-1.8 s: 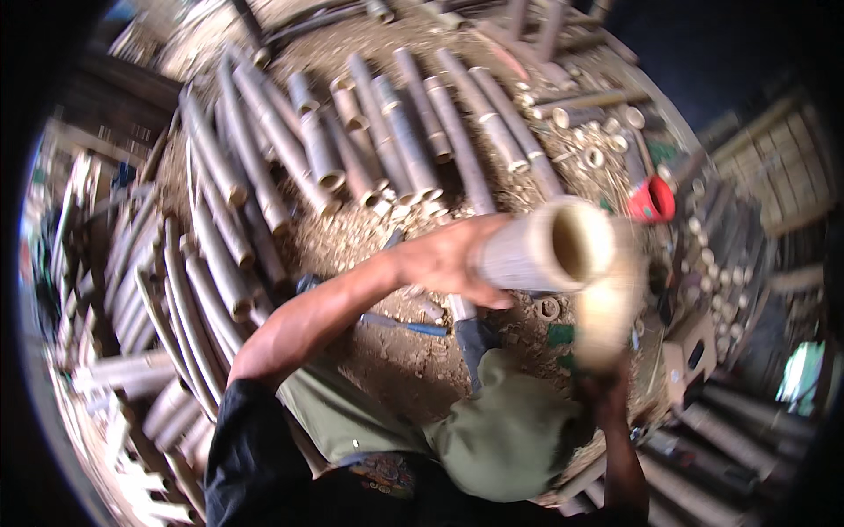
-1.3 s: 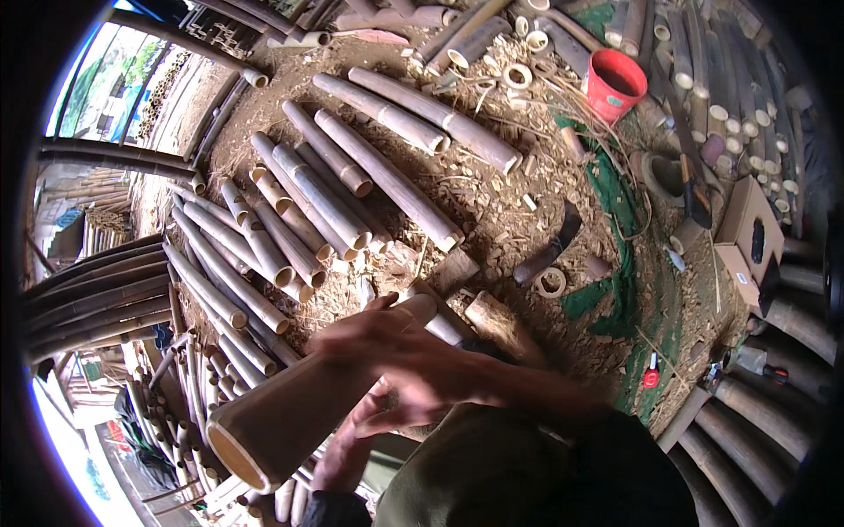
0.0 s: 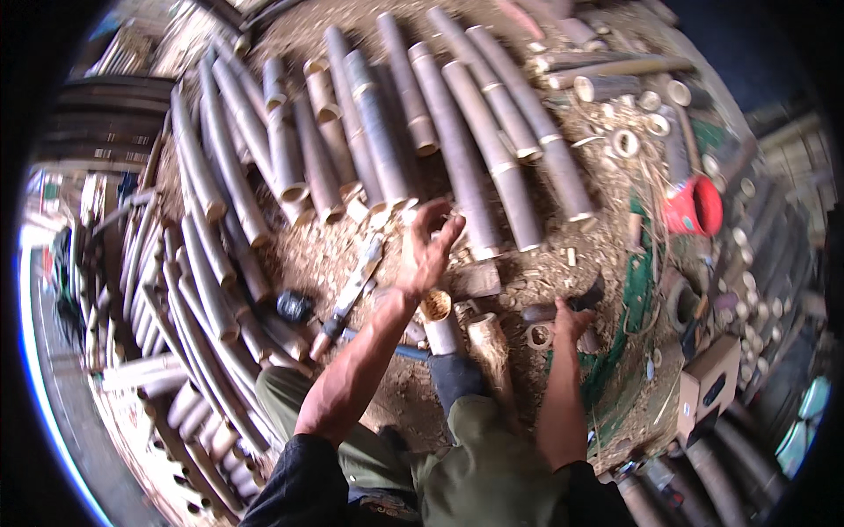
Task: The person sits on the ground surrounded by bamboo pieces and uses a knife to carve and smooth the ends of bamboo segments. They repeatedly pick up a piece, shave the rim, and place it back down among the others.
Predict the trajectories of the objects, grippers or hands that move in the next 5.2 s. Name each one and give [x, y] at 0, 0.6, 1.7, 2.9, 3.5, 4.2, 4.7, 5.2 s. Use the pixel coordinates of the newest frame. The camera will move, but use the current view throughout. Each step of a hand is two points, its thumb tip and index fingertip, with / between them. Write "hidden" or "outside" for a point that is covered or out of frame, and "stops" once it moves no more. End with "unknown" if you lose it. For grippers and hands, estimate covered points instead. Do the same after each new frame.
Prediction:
short curved carving knife: [564, 306] [467, 329] [433, 339] [439, 337] [454, 322] [442, 322] [443, 334] [424, 345]
left hand: [462, 217]/[444, 205] [483, 366]/[500, 347] [442, 347]/[439, 352] [450, 358]/[444, 353] [463, 318]/[489, 322] [454, 317]/[480, 315] [453, 331]/[468, 354] [439, 341]/[434, 343]
right hand: [559, 298]/[581, 310] [503, 359]/[478, 317] [435, 375]/[441, 345] [439, 368]/[445, 349] [486, 342]/[484, 320] [475, 344]/[476, 323] [472, 358]/[472, 342] [429, 368]/[438, 346]

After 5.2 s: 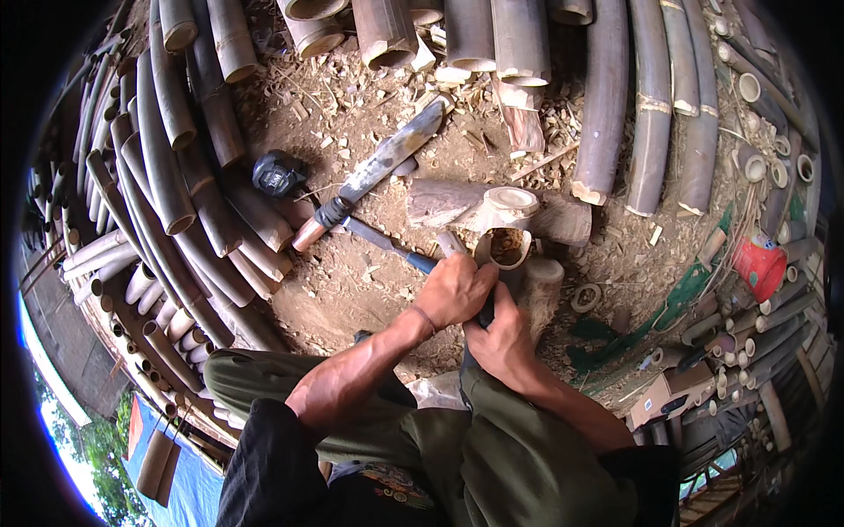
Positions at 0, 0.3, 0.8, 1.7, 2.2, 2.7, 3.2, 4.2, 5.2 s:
frayed wooden club mallet: [542, 290] [542, 290] [538, 293] [533, 297] [600, 348] [657, 375] [705, 475] [550, 456] [710, 416]
short curved carving knife: [485, 306] [513, 285] [595, 193] [595, 363] stops
blue-handled chisel: [396, 248] [396, 248] [396, 248] [470, 224] [601, 270] [577, 280] [537, 263] hidden [575, 263]
left hand: [489, 281]/[481, 280] [524, 271]/[510, 311] [493, 230]/[519, 244] [468, 249]/[476, 216] [581, 274]/[607, 254] [567, 277]/[606, 264] [530, 268]/[544, 256] [471, 251]/[495, 221] [562, 271]/[575, 247]
right hand: [468, 315]/[485, 287] [519, 321]/[529, 284] [529, 253]/[536, 247] [510, 337]/[543, 320] [547, 400]/[591, 349] [590, 393]/[683, 345] [592, 463]/[707, 429] [524, 392]/[613, 422] [620, 421]/[712, 383]

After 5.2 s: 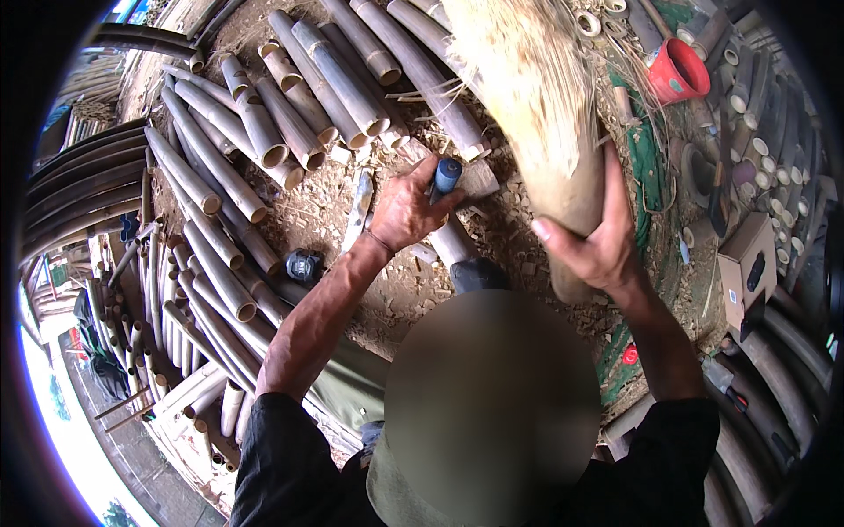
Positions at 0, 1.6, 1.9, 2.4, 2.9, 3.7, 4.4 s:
frayed wooden club mallet: [547, 125] [527, 120] [498, 135] [236, 208] [348, 240] [380, 137] [306, 290]
blue-handled chisel: [444, 180] [347, 222] [317, 255] [309, 267] [321, 274] [340, 284] hidden
left hand: [455, 196]/[448, 176] [416, 207]/[401, 185] [375, 209]/[363, 207] [374, 209]/[377, 212] [430, 208]/[422, 189] [405, 246]/[395, 244] [438, 224]/[435, 207]
right hand: [537, 231]/[594, 132] [528, 193]/[566, 96] [512, 218]/[543, 107] [316, 267]/[192, 164] [413, 228]/[306, 230] [434, 238]/[434, 84] [437, 261]/[321, 254]

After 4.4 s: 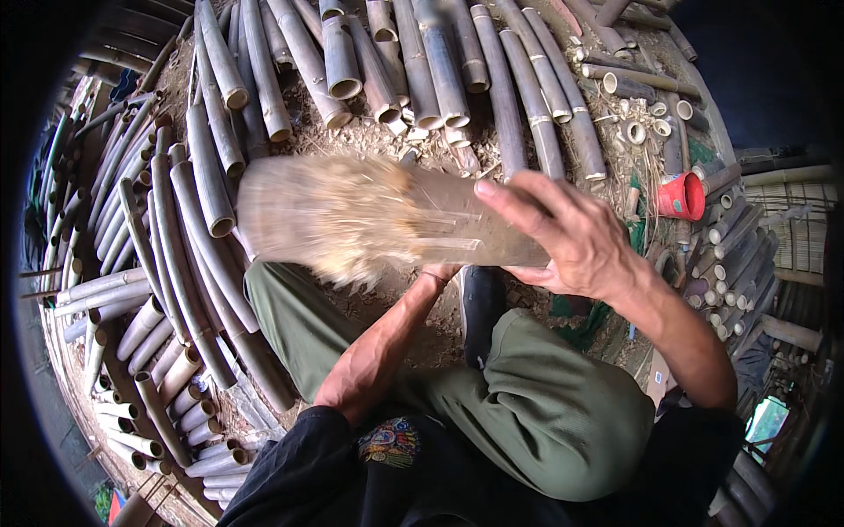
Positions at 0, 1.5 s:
long bamboo tube: [535, 108] [549, 85]
frayed wooden club mallet: [402, 221] [533, 266]
left hand: [475, 230]/[475, 216] [602, 76]/[567, 37]
right hand: [525, 252]/[486, 196] [517, 296]/[542, 267]

